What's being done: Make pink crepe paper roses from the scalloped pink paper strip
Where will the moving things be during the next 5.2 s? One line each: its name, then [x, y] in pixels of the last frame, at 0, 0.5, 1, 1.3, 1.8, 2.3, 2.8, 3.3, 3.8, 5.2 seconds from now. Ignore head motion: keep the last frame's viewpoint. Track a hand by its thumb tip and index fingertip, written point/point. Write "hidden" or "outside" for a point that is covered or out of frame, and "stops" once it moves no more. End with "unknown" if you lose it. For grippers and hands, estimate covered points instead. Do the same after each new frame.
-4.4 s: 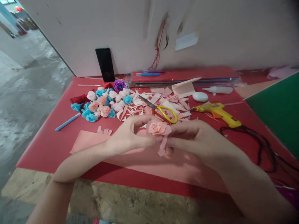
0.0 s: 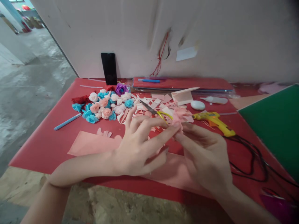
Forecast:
pink crepe paper rose: [182, 118] [188, 118] [174, 132] [171, 129] [170, 131] [179, 148] [160, 161] [156, 164] [157, 162] [186, 139]
left hand: [164, 145]/[177, 128] [170, 145]/[178, 128] [170, 137]/[164, 136] [168, 138]/[166, 135] [171, 138]/[170, 137] [173, 150]/[171, 145] [165, 155]/[166, 155] [162, 157]/[159, 162] [163, 152]/[157, 158] [165, 126]/[168, 131]
right hand: [168, 134]/[175, 129] [173, 130]/[175, 130] [168, 138]/[166, 142] [164, 136]/[163, 139] [165, 139]/[158, 144] [164, 136]/[159, 145] [161, 154]/[162, 161] [159, 157]/[162, 164] [159, 154]/[162, 161] [161, 137]/[165, 142]

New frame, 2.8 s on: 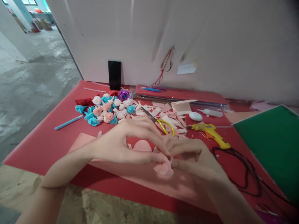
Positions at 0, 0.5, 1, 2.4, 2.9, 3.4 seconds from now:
pink crepe paper rose: [164, 167] [159, 170] [159, 169] [187, 148] [175, 143] [178, 141]
left hand: [168, 161]/[169, 161] [165, 163]/[163, 169] [166, 159]/[160, 165] [169, 134]/[172, 139] [168, 136]/[165, 149] [170, 141]/[167, 141]
right hand: [164, 161]/[164, 167] [161, 164]/[164, 170] [161, 161]/[164, 168] [162, 144]/[166, 149] unknown

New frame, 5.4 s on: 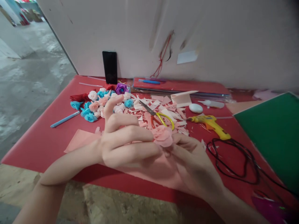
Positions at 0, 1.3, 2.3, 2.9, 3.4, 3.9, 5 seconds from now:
pink crepe paper rose: [163, 136] [170, 136] [151, 157] [153, 155] [161, 137] [158, 137] [149, 165]
left hand: [157, 144]/[153, 143] [165, 149]/[167, 144] [164, 151]/[153, 163] [166, 148]/[155, 158] [163, 147]/[180, 126] [160, 145]/[179, 130] [159, 148]/[166, 153]
right hand: [162, 142]/[167, 152] [168, 145]/[172, 151] [157, 155]/[156, 164] [158, 152]/[161, 159] [166, 142]/[175, 150] [161, 144]/[168, 151] [165, 148]/[170, 163]

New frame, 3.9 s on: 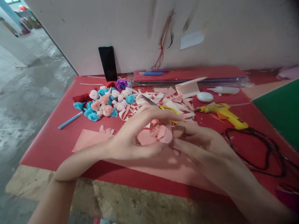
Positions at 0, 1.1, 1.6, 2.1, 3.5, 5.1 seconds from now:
pink crepe paper rose: [161, 133] [152, 162] [155, 159] [157, 157] [171, 129] [170, 145]
left hand: [163, 140]/[183, 123] [163, 144]/[170, 149] [170, 146]/[171, 147] unknown
right hand: [164, 139]/[173, 147] [170, 144]/[176, 159] [171, 144]/[174, 154] [169, 143]/[172, 159] [173, 142]/[173, 146] [173, 152]/[172, 156]

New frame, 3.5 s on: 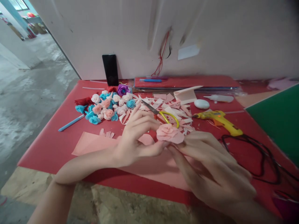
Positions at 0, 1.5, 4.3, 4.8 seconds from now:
pink crepe paper rose: [170, 134] [168, 149] [175, 139] [170, 133]
left hand: [169, 139]/[163, 137] [172, 158]/[164, 152] [163, 140]/[161, 138] [157, 134]/[157, 136]
right hand: [171, 146]/[171, 149] [171, 155]/[170, 159] unknown

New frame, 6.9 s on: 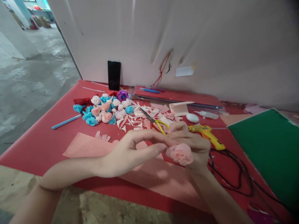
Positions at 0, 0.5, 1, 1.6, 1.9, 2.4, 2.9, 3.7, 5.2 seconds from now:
pink crepe paper rose: [181, 154] [173, 151] [171, 152] [175, 155] [179, 155] [177, 153] [172, 141] [171, 137] [170, 151]
left hand: [167, 146]/[177, 152] [169, 147]/[172, 149] [175, 159]/[174, 151] [174, 158]/[174, 148] [171, 147]/[173, 151] [164, 137]/[166, 140] [166, 141]/[164, 141] [166, 144]/[165, 142] [172, 159]/[167, 158]
right hand: [169, 144]/[170, 146] [167, 142]/[165, 141] [169, 142]/[167, 143] [173, 145]/[170, 142] [174, 145]/[171, 143] [171, 144]/[170, 142] [165, 140]/[162, 141] [164, 142]/[159, 145] [169, 159]/[165, 176]

